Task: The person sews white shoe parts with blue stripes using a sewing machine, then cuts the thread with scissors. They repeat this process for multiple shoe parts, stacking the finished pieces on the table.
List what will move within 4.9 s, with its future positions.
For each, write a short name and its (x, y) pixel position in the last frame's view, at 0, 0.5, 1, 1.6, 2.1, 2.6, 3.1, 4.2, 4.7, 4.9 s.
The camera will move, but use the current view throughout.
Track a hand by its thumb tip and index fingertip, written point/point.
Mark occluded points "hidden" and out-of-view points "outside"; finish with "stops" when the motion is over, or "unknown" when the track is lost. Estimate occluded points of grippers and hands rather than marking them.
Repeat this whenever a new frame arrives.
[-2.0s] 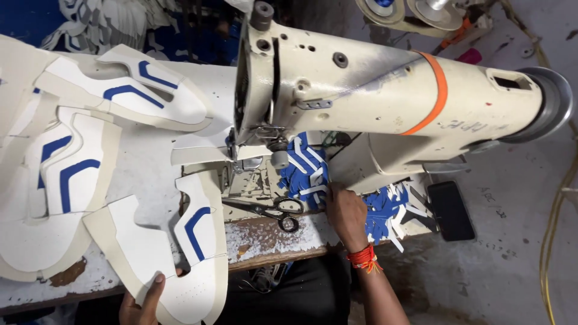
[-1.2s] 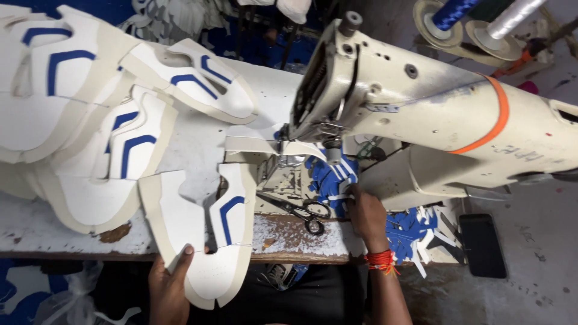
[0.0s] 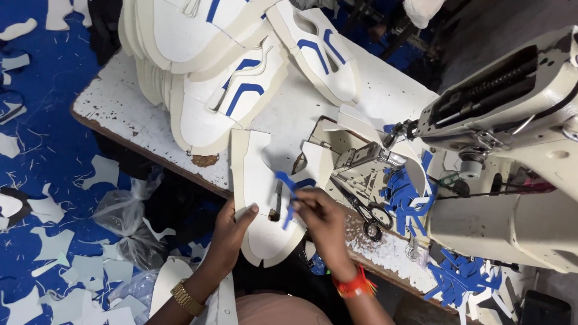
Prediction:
white shoe upper with blue stripes: (274, 199) (272, 201) (272, 200) (285, 202) (289, 205) (291, 211) (328, 220) (333, 154) (331, 144) (329, 143)
blue angled strip: (289, 194) (261, 183) (265, 180) (283, 185) (289, 184) (298, 191) (347, 217) (369, 153) (366, 151) (364, 150)
left hand: (256, 208)/(257, 199) (256, 206)/(259, 199) (262, 209)/(260, 200) (276, 220)/(265, 189) (286, 220)/(292, 213) (288, 229)/(295, 219) (317, 241)/(336, 236) (343, 149)/(358, 154) (341, 139)/(354, 149) (341, 137)/(354, 147)
right hand: (299, 207)/(297, 194) (266, 192)/(263, 183) (281, 187)/(276, 178) (285, 194)/(283, 177) (293, 193)/(287, 175) (305, 199)/(297, 184) (351, 223)/(353, 205) (380, 171)/(390, 143) (368, 169)/(388, 146) (365, 168)/(387, 146)

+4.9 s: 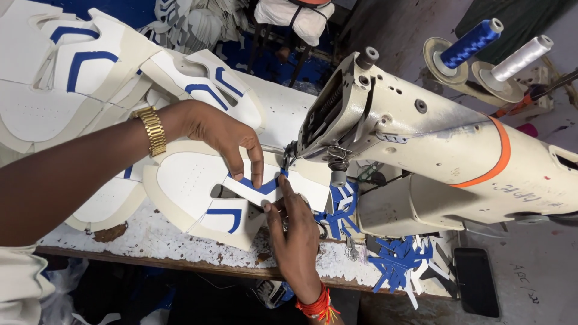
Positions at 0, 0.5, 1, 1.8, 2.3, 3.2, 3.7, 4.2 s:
white shoe upper with blue stripes: (228, 191) (231, 202) (238, 209) (275, 211) (287, 209) (295, 205) (291, 188) (293, 174)
blue angled strip: (265, 189) (264, 189) (267, 181) (272, 167) (275, 171) (282, 168) (280, 151) (277, 135)
left hand: (235, 184)/(255, 188) (234, 197)/(255, 192) (246, 200)/(262, 187) (271, 202)/(279, 183) (279, 207)/(282, 186) (282, 206)/(287, 183) (282, 187)/(279, 178) (278, 174)/(273, 168)
right hand: (269, 206)/(287, 178) (265, 203)/(281, 173) (276, 201)/(278, 176) (301, 204)/(282, 177) (327, 206)/(333, 191) (309, 234)/(321, 209) (305, 217)/(320, 191) (315, 194)/(323, 176)

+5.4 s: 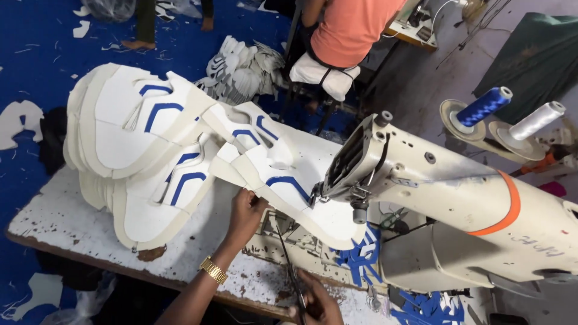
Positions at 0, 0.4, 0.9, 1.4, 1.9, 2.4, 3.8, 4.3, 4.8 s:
white shoe upper with blue stripes: (298, 197) (298, 197) (298, 197) (298, 197) (289, 208) (284, 214) (302, 200) (305, 203) (305, 194)
blue angled strip: (291, 181) (291, 181) (291, 181) (291, 181) (266, 203) (275, 216) (308, 211) (309, 211) (304, 198)
black-handled scissors: (293, 275) (272, 249) (269, 252) (299, 275) (313, 244) stops
white shoe upper with blue stripes: (237, 165) (230, 170) (230, 137) (293, 111) hidden hidden hidden hidden hidden
left hand: (269, 197)/(268, 187) (267, 204)/(264, 199) (265, 174)/(262, 159) (274, 127)/(266, 108) (295, 199)/(294, 197) (294, 198)/(295, 191) (297, 196)/(298, 176) (300, 190)/(312, 178) (299, 204)/(293, 181)
right hand: (286, 303)/(299, 271) (275, 275)/(280, 234) (280, 284)/(278, 244) (308, 304)/(306, 278) (318, 250)/(322, 216) (320, 231)/(314, 200) (323, 222)/(316, 191) (328, 229)/(324, 194) (319, 227)/(320, 198)

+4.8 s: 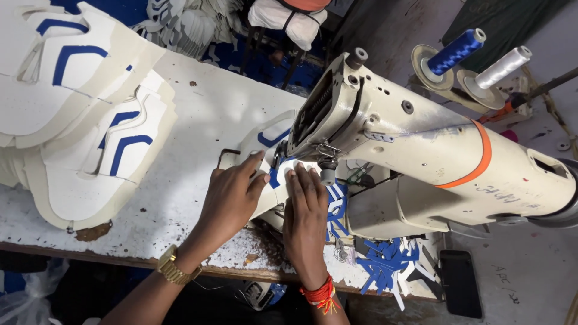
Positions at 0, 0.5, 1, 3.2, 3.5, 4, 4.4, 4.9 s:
white shoe upper with blue stripes: (274, 167) (272, 165) (284, 171) (257, 159) stops
blue angled strip: (274, 172) (273, 171) (273, 157) hidden hidden hidden hidden hidden
white shoe upper with blue stripes: (47, 70) (47, 70) (47, 70) (143, 159) (184, 241) (165, 247) (178, 266) (163, 280)
blue angled strip: hidden hidden hidden hidden hidden hidden (274, 258) (170, 252)
left hand: (269, 178)/(261, 153) (267, 171)/(264, 148) (271, 154)/(284, 145) (117, 200)/(101, 187) (160, 259)/(155, 245) (148, 271)/(142, 254) (164, 280)/(164, 267) (161, 282)/(166, 266)
right hand: (292, 202)/(290, 170) (296, 199)/(292, 166) (292, 201)/(288, 168) (342, 208)/(346, 207) (335, 204)/(343, 203) (340, 210)/(350, 205) (286, 259)/(284, 252) (182, 259)/(175, 248)

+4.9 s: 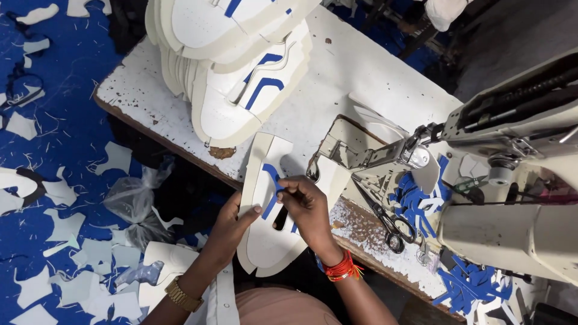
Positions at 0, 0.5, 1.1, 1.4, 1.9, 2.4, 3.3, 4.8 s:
white shoe upper with blue stripes: (278, 206) (281, 206) (303, 208) (313, 207) (314, 213) (315, 218) (325, 227) (374, 148)
blue angled strip: (274, 185) (274, 184) (298, 188) (309, 187) (311, 189) (313, 192) (327, 198) (384, 155)
left hand: (261, 207)/(264, 196) (267, 213)/(265, 197) (286, 220)/(280, 203) (290, 220)/(283, 197) (294, 224)/(298, 200) (299, 229)/(305, 215) (305, 235)/(316, 224) (360, 142)/(373, 149)
right hand: (282, 195)/(279, 184) (282, 194)/(278, 182) (309, 189)/(320, 167) (310, 192)/(324, 169) (312, 198)/(309, 181) (314, 201)/(312, 183) (329, 204)/(326, 188) (387, 170)/(402, 150)

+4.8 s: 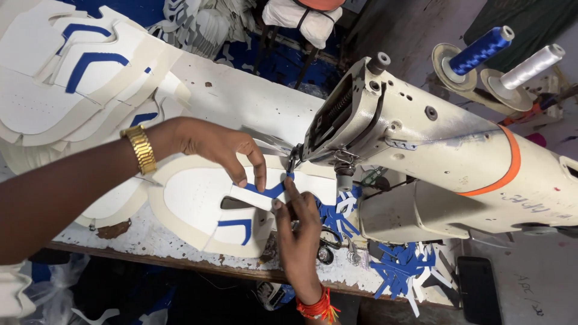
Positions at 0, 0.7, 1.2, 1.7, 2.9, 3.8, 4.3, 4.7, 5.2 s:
white shoe upper with blue stripes: (275, 147) (275, 147) (275, 147) (275, 147) (275, 147) (275, 147) (240, 117) (240, 129) (235, 133)
black-handled scissors: (323, 242) (323, 242) (323, 242) (323, 242) (323, 242) (323, 242) (297, 243) (279, 243) (262, 226)
white shoe upper with blue stripes: (235, 200) (259, 212) (271, 207) (290, 206) (298, 198) (296, 181) stops
blue angled strip: (273, 191) (282, 183) (280, 165) (282, 167) (284, 163) (282, 145) (281, 153) stops
left hand: (242, 188)/(260, 189) (260, 204)/(272, 197) (267, 198)/(278, 188) (281, 205)/(287, 191) (287, 201)/(289, 185) (277, 173)/(268, 162) (242, 143)/(246, 133) (249, 166)/(245, 153) (244, 175)/(242, 155)
right hand: (280, 204)/(290, 180) (281, 205)/(290, 179) (288, 207)/(288, 179) (318, 207)/(308, 188) (313, 232)/(328, 202) (333, 210)/(349, 188) (322, 258)/(319, 236) (284, 272)/(286, 243) (257, 239)/(264, 210)

